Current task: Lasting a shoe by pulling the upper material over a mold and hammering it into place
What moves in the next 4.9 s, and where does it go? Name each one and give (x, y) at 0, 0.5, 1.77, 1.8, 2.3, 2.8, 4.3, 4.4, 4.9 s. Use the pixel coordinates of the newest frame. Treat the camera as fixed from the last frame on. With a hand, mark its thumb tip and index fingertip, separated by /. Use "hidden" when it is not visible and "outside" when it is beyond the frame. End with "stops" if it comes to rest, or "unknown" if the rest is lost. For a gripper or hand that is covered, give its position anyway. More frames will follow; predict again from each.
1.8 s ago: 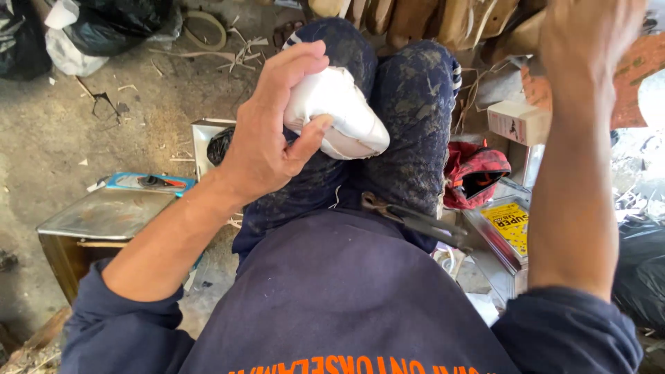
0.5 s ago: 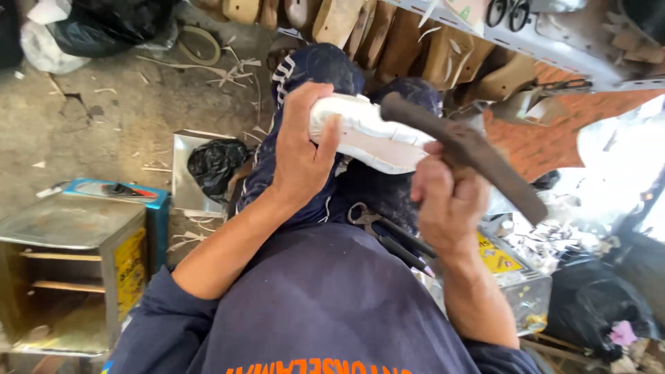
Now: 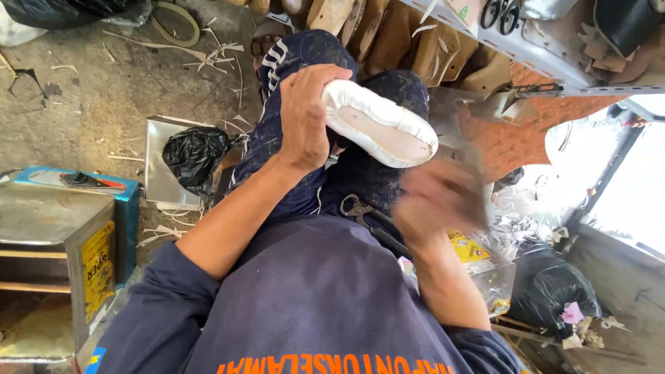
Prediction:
white shoe on wooden last: (379, 125) (368, 130) (351, 172) (353, 172) (351, 154) (329, 168) (360, 169) stops
cobbler's hammer: (455, 187) (425, 148) (414, 168) (427, 171) (439, 142) hidden (544, 72) stops
left hand: (314, 112)/(349, 78) (321, 121)/(349, 88) (348, 70)/(371, 109) (353, 70)/(373, 108) (387, 120)/(336, 69) (325, 104)/(340, 62) (376, 155)/(391, 106) (377, 153)/(391, 106) (391, 139)/(390, 122)
right hand: (407, 169)/(422, 134) (395, 146)/(405, 145) (400, 168)/(404, 169) (412, 172)/(410, 172) (430, 165)/(437, 153) (631, 272)/(631, 274) (377, 139)/(404, 131) (382, 140)/(404, 129) (394, 141)/(404, 133)

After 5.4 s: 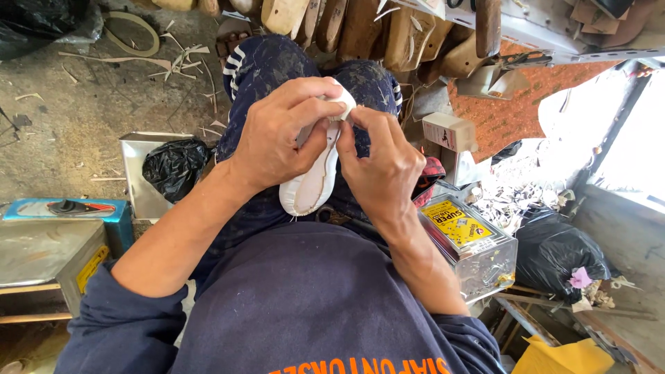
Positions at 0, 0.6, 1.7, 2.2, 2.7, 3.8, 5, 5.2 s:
white shoe on wooden last: (316, 159) (318, 157) (335, 151) (324, 126) (289, 124) (290, 109) (307, 133) (307, 133)
metal lasting pincers: (355, 223) (355, 223) (355, 223) (362, 222) (346, 170) (340, 145) (354, 169) (353, 168)
left hand: (327, 114)/(345, 109) (345, 119)/(342, 103) (345, 112)/(340, 104) (331, 156)/(334, 87) (280, 133)/(282, 73) (292, 129)/(304, 84) (311, 141)/(318, 106) (312, 147)/(319, 111)
right hand: (347, 117)/(354, 115) (362, 112)/(360, 108) (372, 132)/(374, 129) (376, 237)/(385, 220) (341, 191)/(324, 177) (416, 138)/(405, 118) (379, 180)/(359, 147) (401, 176)/(376, 149)

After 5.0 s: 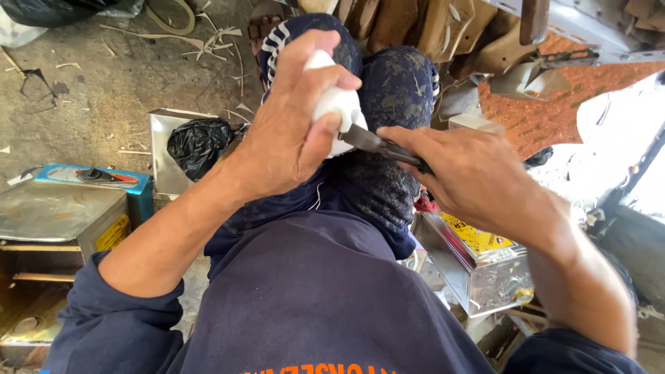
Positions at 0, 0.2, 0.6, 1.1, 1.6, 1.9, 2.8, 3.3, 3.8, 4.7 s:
white shoe on wooden last: (337, 108) (337, 107) (341, 107) (340, 112) (343, 107) (345, 109) (341, 96) (351, 104) (353, 101) (333, 101)
metal lasting pincers: (384, 148) (383, 148) (376, 166) (382, 155) (371, 170) (369, 171) (358, 165) (367, 155) (368, 156) (382, 230)
left hand: (341, 117)/(351, 80) (341, 123)/(352, 85) (350, 131)/(363, 95) (342, 123)/(354, 89) (348, 131)/(361, 97) (341, 127)/(357, 90) (342, 122)/(357, 82) (337, 110)/(351, 71) (340, 118)/(354, 78) (356, 125)/(341, 27)
right hand: (407, 167)/(390, 130) (432, 165)/(408, 133) (407, 190)/(399, 157) (394, 173)/(383, 139) (394, 189)/(387, 159) (372, 185)/(367, 150) (364, 182)/(362, 151) (367, 180)/(360, 152) (366, 176)/(366, 150) outside

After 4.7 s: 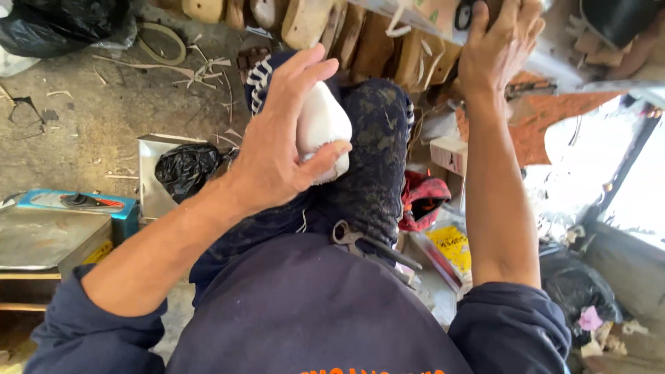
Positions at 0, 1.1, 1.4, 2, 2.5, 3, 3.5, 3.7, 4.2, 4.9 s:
white shoe on wooden last: (323, 128) (325, 119) (324, 122) (316, 123) (318, 143) (344, 134) (351, 134) (349, 144) (349, 144) (346, 135)
cobbler's hammer: hidden (440, 141) (476, 152) (464, 141) (496, 157) (397, 154) (375, 158) (395, 161) (408, 175) (388, 139)
left hand: (343, 149)/(330, 67) (350, 149)/(311, 42) (346, 144)/(309, 39) (337, 142)/(303, 36) (312, 127)/(276, 55) (328, 128)/(319, 99) (336, 130)/(323, 104) (338, 134)/(326, 110) (334, 133)/(323, 106) (345, 130)/(328, 103)
right hand: (483, 10)/outside (414, 151)/(401, 131) (438, 157)/(432, 144) (409, 152)/(408, 131) (472, 169)/(472, 125) (370, 175)/(371, 149) (360, 172)/(365, 162) (353, 167)/(362, 156) (355, 164)/(362, 160) (361, 179)/(348, 168)

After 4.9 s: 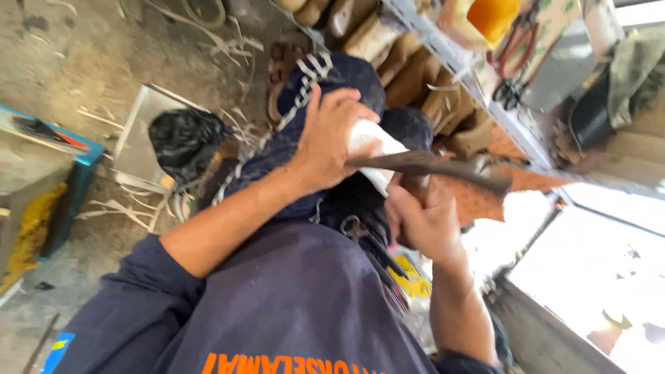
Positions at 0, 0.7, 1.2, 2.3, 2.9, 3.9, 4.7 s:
white shoe on wooden last: (377, 152) (372, 162) (374, 159) (367, 163) (343, 180) (373, 178) (384, 178)
cobbler's hammer: (421, 166) (478, 204) (438, 166) (413, 216) (453, 228) (415, 242) (478, 243)
left hand: (380, 148)/(369, 121) (323, 120)/(348, 65) (322, 125)/(348, 77) (321, 111)/(344, 68) (429, 216)/(422, 181) (376, 196)/(398, 136) (389, 204)/(401, 147)
right hand: (390, 192)/(381, 180) (420, 199)/(415, 194) (421, 177)/(417, 169) (363, 176)/(366, 149) (438, 231)/(433, 239) (404, 230)/(409, 228) (445, 238)/(445, 228)

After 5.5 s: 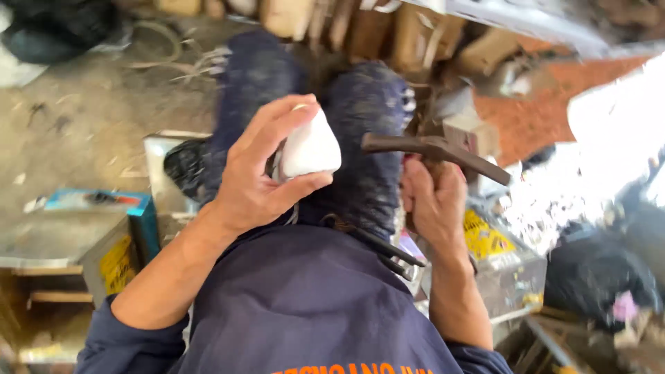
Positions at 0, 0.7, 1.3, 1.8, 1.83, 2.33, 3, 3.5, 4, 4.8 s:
white shoe on wooden last: (310, 144) (261, 153) (258, 141) (274, 139) (277, 134) (279, 111) (278, 123) (306, 166) (320, 116) (324, 117)
cobbler's hammer: (436, 153) (417, 221) (392, 154) (404, 153) (408, 150) (325, 138) (372, 148) (412, 149) (300, 187) (436, 165)
left hand: (328, 177)/(315, 115) (289, 184)/(247, 113) (277, 173)/(239, 103) (258, 170)/(218, 93) (260, 167)/(219, 90) (266, 148)/(242, 87) (266, 150)/(251, 98) (276, 177)/(268, 142) (266, 149)/(215, 87) (337, 146)/(329, 117)
right hand: (416, 167)/(410, 173) (361, 213)/(370, 203) (372, 168)/(372, 155) (378, 160)/(380, 137) (383, 159)/(389, 132) (312, 149)/(308, 127) (328, 153)/(338, 136) (390, 154)/(389, 152) (299, 183)/(283, 156) (424, 158)/(422, 158)

